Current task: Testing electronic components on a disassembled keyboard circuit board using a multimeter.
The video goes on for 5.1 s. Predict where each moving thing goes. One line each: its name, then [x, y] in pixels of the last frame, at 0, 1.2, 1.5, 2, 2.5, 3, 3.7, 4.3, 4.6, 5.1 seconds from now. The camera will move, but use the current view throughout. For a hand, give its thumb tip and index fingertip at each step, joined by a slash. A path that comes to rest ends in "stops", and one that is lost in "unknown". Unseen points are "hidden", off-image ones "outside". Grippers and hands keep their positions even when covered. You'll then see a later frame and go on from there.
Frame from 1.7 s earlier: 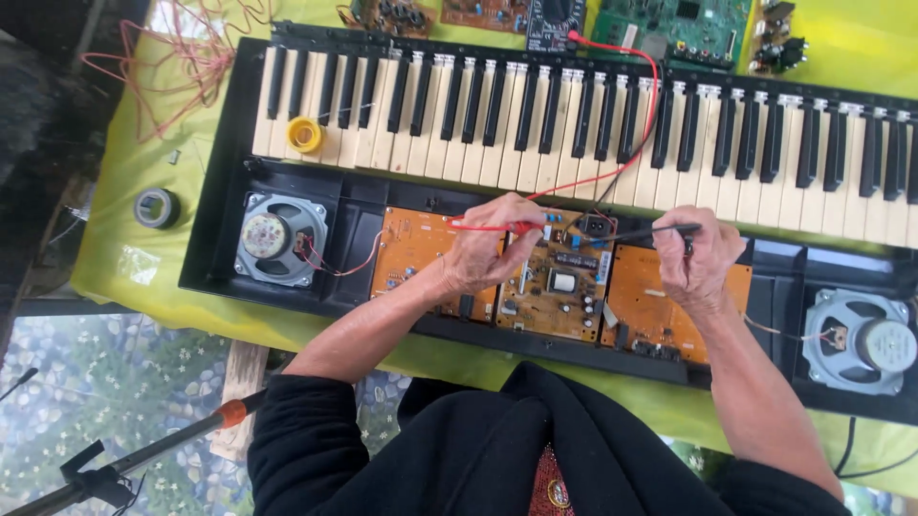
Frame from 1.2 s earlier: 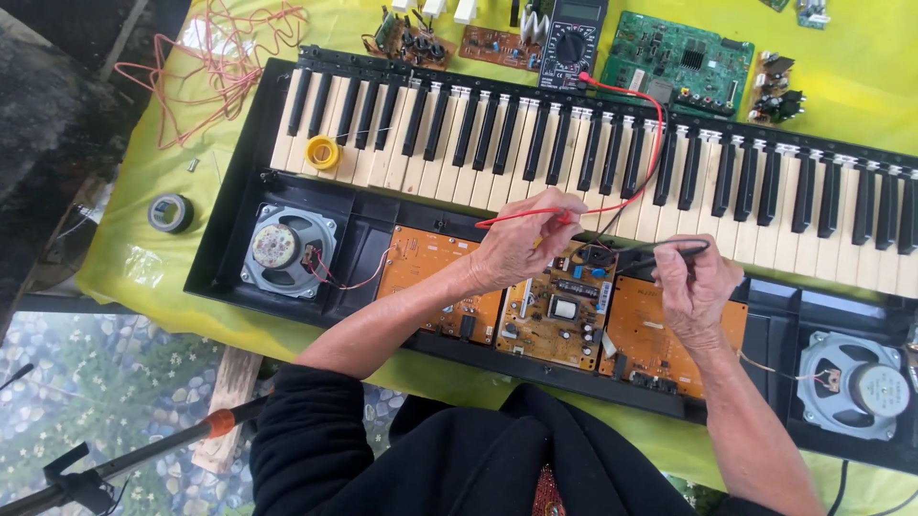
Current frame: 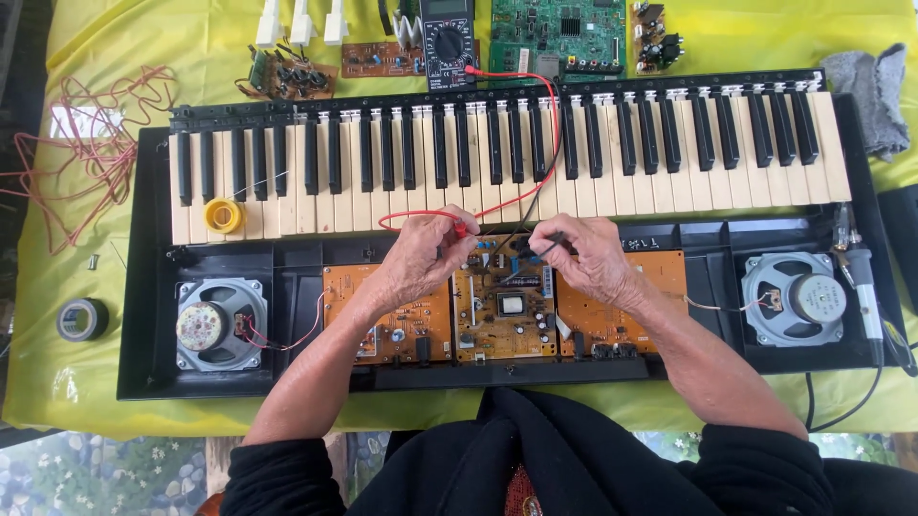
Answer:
black multimeter probe: [549, 244] [555, 242] [549, 244] [547, 244] [546, 241] [547, 243] [649, 153] [570, 223] [558, 232] [543, 237]
right hand: [537, 238]/[537, 239] [538, 238]/[538, 242] [535, 240]/[533, 241] [531, 237]/[530, 242] [529, 238]/[529, 242] [526, 241]/[528, 246] [678, 139]/[663, 147] [557, 224]/[559, 218] [557, 233]/[551, 228] [533, 241]/[533, 235]

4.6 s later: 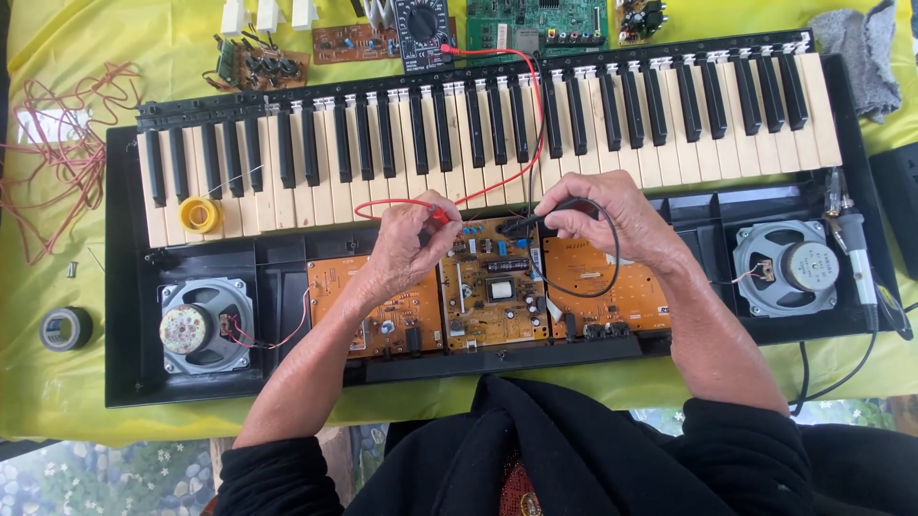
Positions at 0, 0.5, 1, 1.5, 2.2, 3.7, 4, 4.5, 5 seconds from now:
red multimeter probe: [439, 216] [442, 219] [447, 223] [447, 224] [451, 227] [451, 231] [453, 231] [456, 233] [463, 239]
black multimeter probe: [545, 214] [530, 219] stops
left hand: [459, 224]/[460, 220] [457, 227]/[461, 223] [459, 229]/[463, 224] [460, 232]/[462, 228] [459, 234]/[464, 228] [460, 237]/[466, 232] [461, 238]/[467, 232] [460, 243]/[466, 237] [465, 249]/[470, 242]
right hand: [544, 215]/[538, 210] [520, 224]/[520, 218] [518, 227]/[517, 221] stops

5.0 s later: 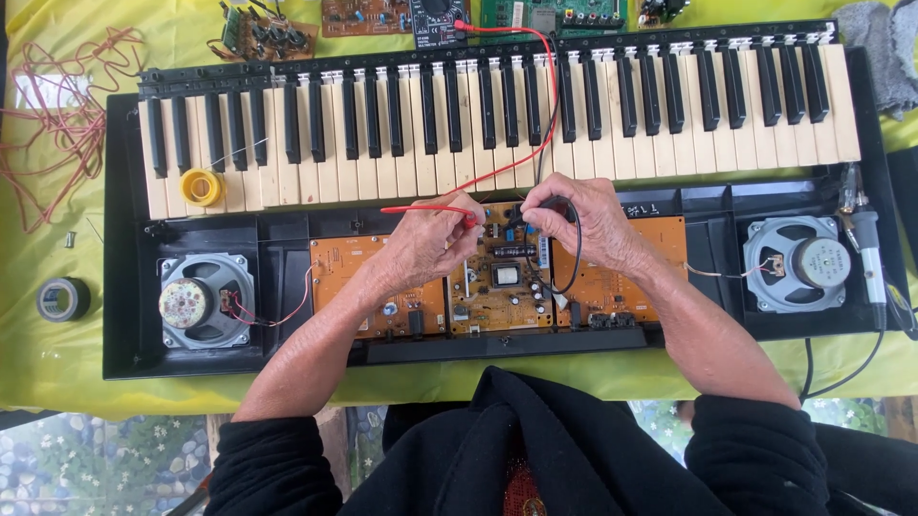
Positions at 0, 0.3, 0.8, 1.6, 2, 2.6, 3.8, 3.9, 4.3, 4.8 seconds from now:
black multimeter probe: [536, 208] [539, 208] [540, 207] [539, 211] [540, 211] [542, 209] [554, 197] [552, 200] [548, 205] [548, 207]
left hand: [473, 231]/[478, 223] [468, 223]/[474, 219] [467, 220]/[475, 216] [468, 221]/[477, 219] [472, 217]/[477, 216] [476, 213]/[478, 212] [485, 210]/[490, 203] [488, 212]/[489, 205] [497, 223]/[500, 212] [498, 224]/[502, 214]
right hand: [526, 209]/[526, 207] [530, 205]/[532, 205] [529, 203]/[527, 207] [530, 200]/[529, 208] [528, 200]/[527, 208] [533, 193]/[532, 201] [543, 183]/[542, 196] [541, 185]/[538, 197] [539, 189]/[535, 202] [537, 193]/[532, 205]

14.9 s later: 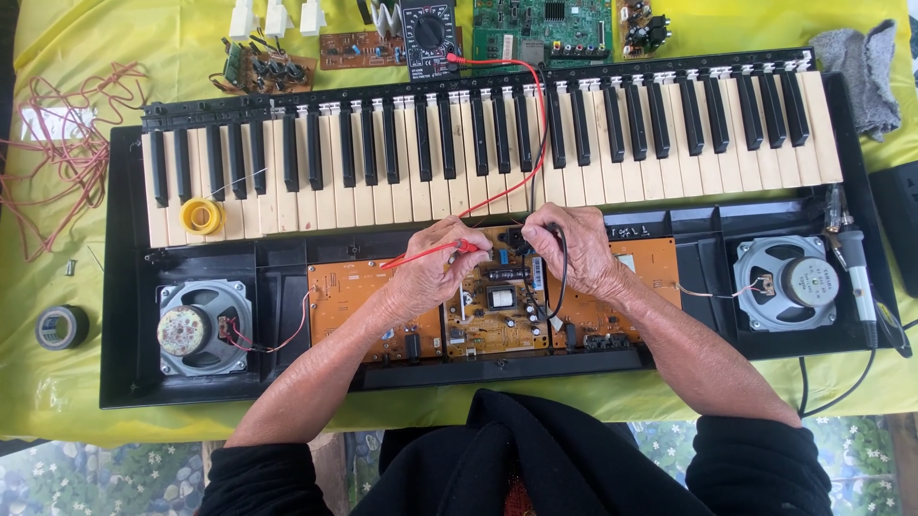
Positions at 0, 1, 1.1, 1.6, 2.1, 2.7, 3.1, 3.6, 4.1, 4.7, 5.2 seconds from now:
left hand: [488, 249]/[488, 246] [490, 254]/[489, 250] [492, 255]/[491, 251] [491, 256]/[491, 252] [484, 258]/[481, 257] [482, 260]/[475, 260] [485, 264]/[481, 262] [485, 258]/[484, 256] [486, 257]/[485, 255] [483, 248]/[484, 246] [482, 247]/[485, 246]

